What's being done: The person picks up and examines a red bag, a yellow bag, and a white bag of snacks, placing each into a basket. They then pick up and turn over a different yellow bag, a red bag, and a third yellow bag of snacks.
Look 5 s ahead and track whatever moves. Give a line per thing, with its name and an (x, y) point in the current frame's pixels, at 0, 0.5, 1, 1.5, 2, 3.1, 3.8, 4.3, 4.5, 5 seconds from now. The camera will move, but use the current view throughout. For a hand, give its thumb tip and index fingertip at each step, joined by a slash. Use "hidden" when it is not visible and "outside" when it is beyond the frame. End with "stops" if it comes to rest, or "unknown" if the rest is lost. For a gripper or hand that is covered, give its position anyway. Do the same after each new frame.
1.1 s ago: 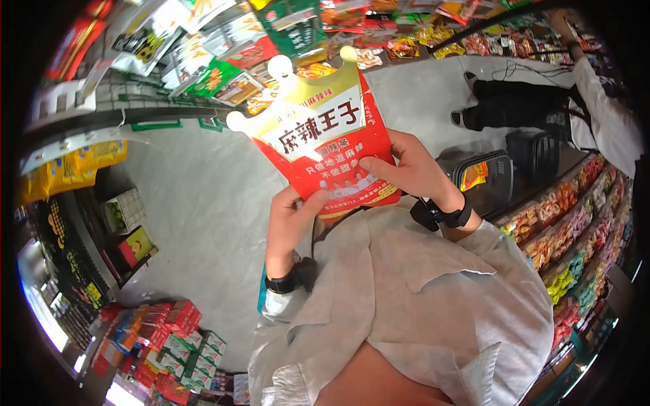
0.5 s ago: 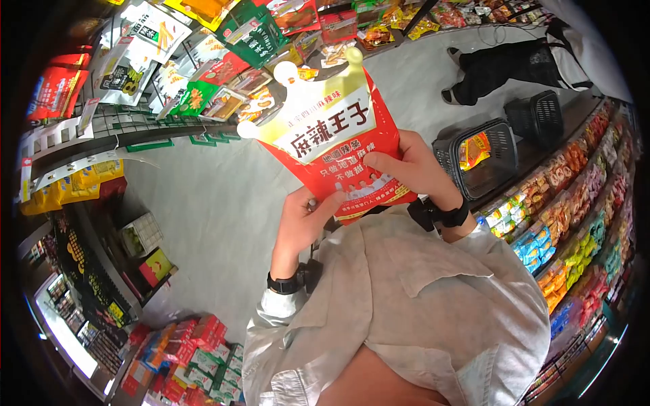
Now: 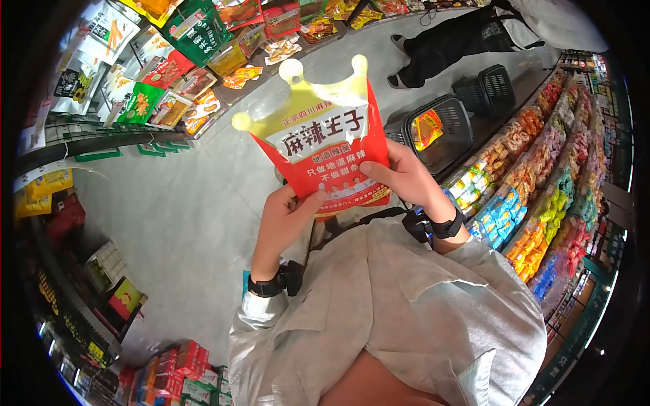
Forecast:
red crown-shaped snack bag: (323, 144) (343, 122) (429, 128) stops
left hand: (322, 194)/(324, 185) (448, 157)/(442, 153) (503, 171)/(503, 165) (454, 139)/(453, 132) (283, 128)/(288, 124) (191, 25)/(196, 24) (154, 45)/(160, 42) (147, 59)/(154, 58) (144, 56)/(150, 52) (132, 58)/(137, 55)
right hand: (361, 171)/(351, 150) (477, 148)/(470, 130) (515, 178)/(515, 173) (490, 132)/(487, 123) (389, 103)/(380, 90) unknown

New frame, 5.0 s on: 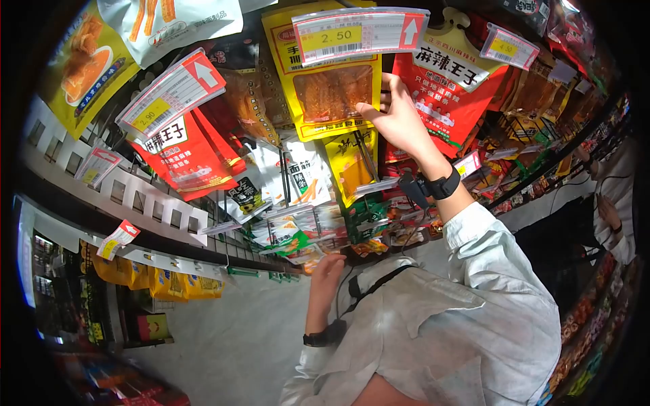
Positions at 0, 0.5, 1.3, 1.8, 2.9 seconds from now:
yellow snack bag with clear window: (329, 77) (341, 90) (433, 242) (451, 292) (458, 369)
left hand: (342, 263)/(344, 260) (341, 280)/(345, 277) (407, 290)/(411, 280) (457, 321)/(455, 317) (440, 384)/(439, 380)
right hand: (360, 105)/(379, 78) (383, 113)/(378, 102) (465, 259)/(458, 242) (477, 295)/(468, 289) (471, 380)/(468, 371)

